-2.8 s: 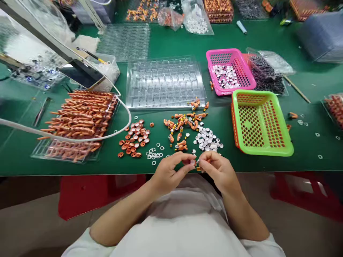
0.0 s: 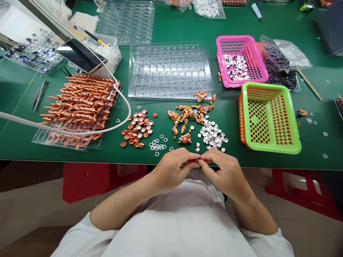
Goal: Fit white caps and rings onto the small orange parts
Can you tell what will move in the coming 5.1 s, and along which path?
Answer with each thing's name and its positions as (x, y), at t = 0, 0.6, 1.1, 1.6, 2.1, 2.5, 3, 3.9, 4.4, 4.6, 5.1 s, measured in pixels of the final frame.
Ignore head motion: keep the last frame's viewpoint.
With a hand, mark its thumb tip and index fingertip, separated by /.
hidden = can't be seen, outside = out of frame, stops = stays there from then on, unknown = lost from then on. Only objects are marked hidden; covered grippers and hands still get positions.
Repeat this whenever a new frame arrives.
small orange figure part: (197, 162) (198, 162) (203, 159) (201, 160) (201, 161) (202, 161) (201, 162) (199, 164) (199, 164) (200, 163) (204, 165)
left hand: (197, 163)/(203, 159) (196, 163)/(203, 159) (200, 159)/(200, 154) (198, 156)/(199, 154) (199, 157)/(199, 155) (202, 160)/(200, 157) (201, 161)/(201, 155) (201, 162)/(199, 158) (197, 162)/(199, 160) (199, 160)/(201, 158) (201, 165)/(206, 163)
right hand: (202, 161)/(201, 165) (200, 161)/(200, 163) (203, 161)/(202, 156) (202, 161)/(201, 158) (201, 162)/(201, 158) (205, 157)/(203, 153) (204, 157)/(202, 153) (202, 161)/(201, 156) (202, 161)/(201, 157) (204, 160)/(202, 156) (205, 159)/(204, 162)

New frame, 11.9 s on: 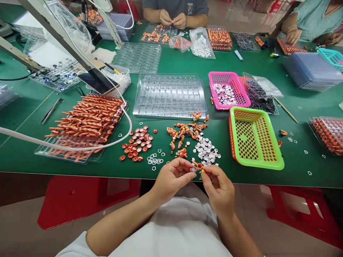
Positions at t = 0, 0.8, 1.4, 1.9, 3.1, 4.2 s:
small orange figure part: (199, 167) (196, 175) (196, 173) stops
left hand: (198, 174)/(192, 169) (196, 178)/(200, 174) (196, 175)/(198, 171) (199, 166)/(201, 164) (200, 171)/(202, 165) (199, 170)/(199, 166)
right hand: (204, 175)/(203, 170) (201, 177)/(196, 174) (202, 176)/(199, 173) (204, 173)/(200, 170) stops

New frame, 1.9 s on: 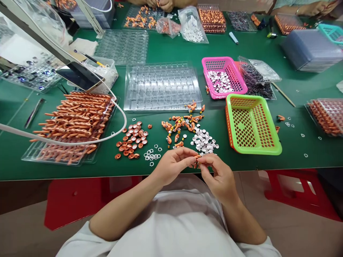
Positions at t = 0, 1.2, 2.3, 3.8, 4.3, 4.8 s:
small orange figure part: (196, 163) (197, 162) (195, 162) (192, 164) (191, 169) (189, 168)
left hand: (197, 159)/(199, 156) (197, 163)/(200, 157) (196, 162)/(197, 158) (190, 163)/(193, 160) (190, 167)/(194, 164) (188, 166)/(192, 163)
right hand: (202, 165)/(198, 162) (203, 166)/(198, 163) (199, 166)/(196, 162) (196, 165)/(193, 163) (194, 167)/(195, 169) (193, 164)/(192, 167)

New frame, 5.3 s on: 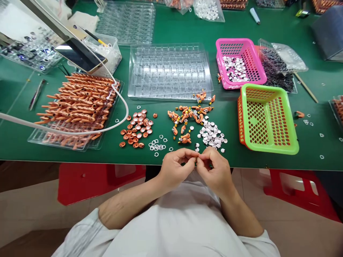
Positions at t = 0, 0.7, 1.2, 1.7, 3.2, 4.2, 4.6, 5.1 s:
small orange figure part: (196, 161) (199, 153) (200, 152) (201, 151) (205, 161) (203, 164) stops
left hand: (201, 156)/(201, 149) (197, 151)/(197, 149) (198, 152)/(200, 150) (198, 151)/(199, 149) (200, 165)/(206, 160) (195, 164)/(205, 164) stops
right hand: (200, 160)/(201, 163) (197, 165)/(203, 159) (201, 159)/(202, 157) (203, 159)/(203, 153) (204, 162)/(204, 161) (204, 168)/(203, 160) stops

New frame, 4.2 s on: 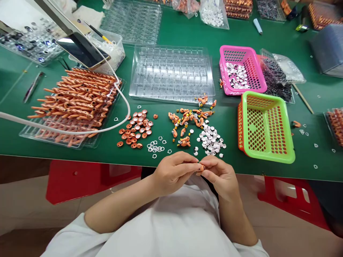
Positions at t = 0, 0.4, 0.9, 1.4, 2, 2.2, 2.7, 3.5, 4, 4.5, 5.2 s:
small orange figure part: (202, 168) (201, 168) (201, 168) (199, 164) (199, 164) (199, 165) (199, 162) (199, 158) (200, 159) stops
left hand: (194, 169)/(204, 169) (194, 170)/(204, 170) (194, 169)/(204, 170) (193, 167)/(202, 167) (193, 167)/(200, 166) (193, 168)/(200, 167) (192, 164)/(201, 164) (202, 159)/(200, 156) (202, 161)/(199, 157) (203, 167)/(202, 164) (201, 163)/(205, 164)
right hand: (203, 173)/(202, 165) (201, 172)/(202, 165) (202, 173)/(201, 166) (200, 171)/(199, 161) (199, 170)/(199, 163) (199, 171)/(199, 163) (200, 167)/(199, 161) (203, 166)/(200, 155) (204, 166)/(201, 157) (205, 164)/(203, 160) (205, 164)/(204, 162)

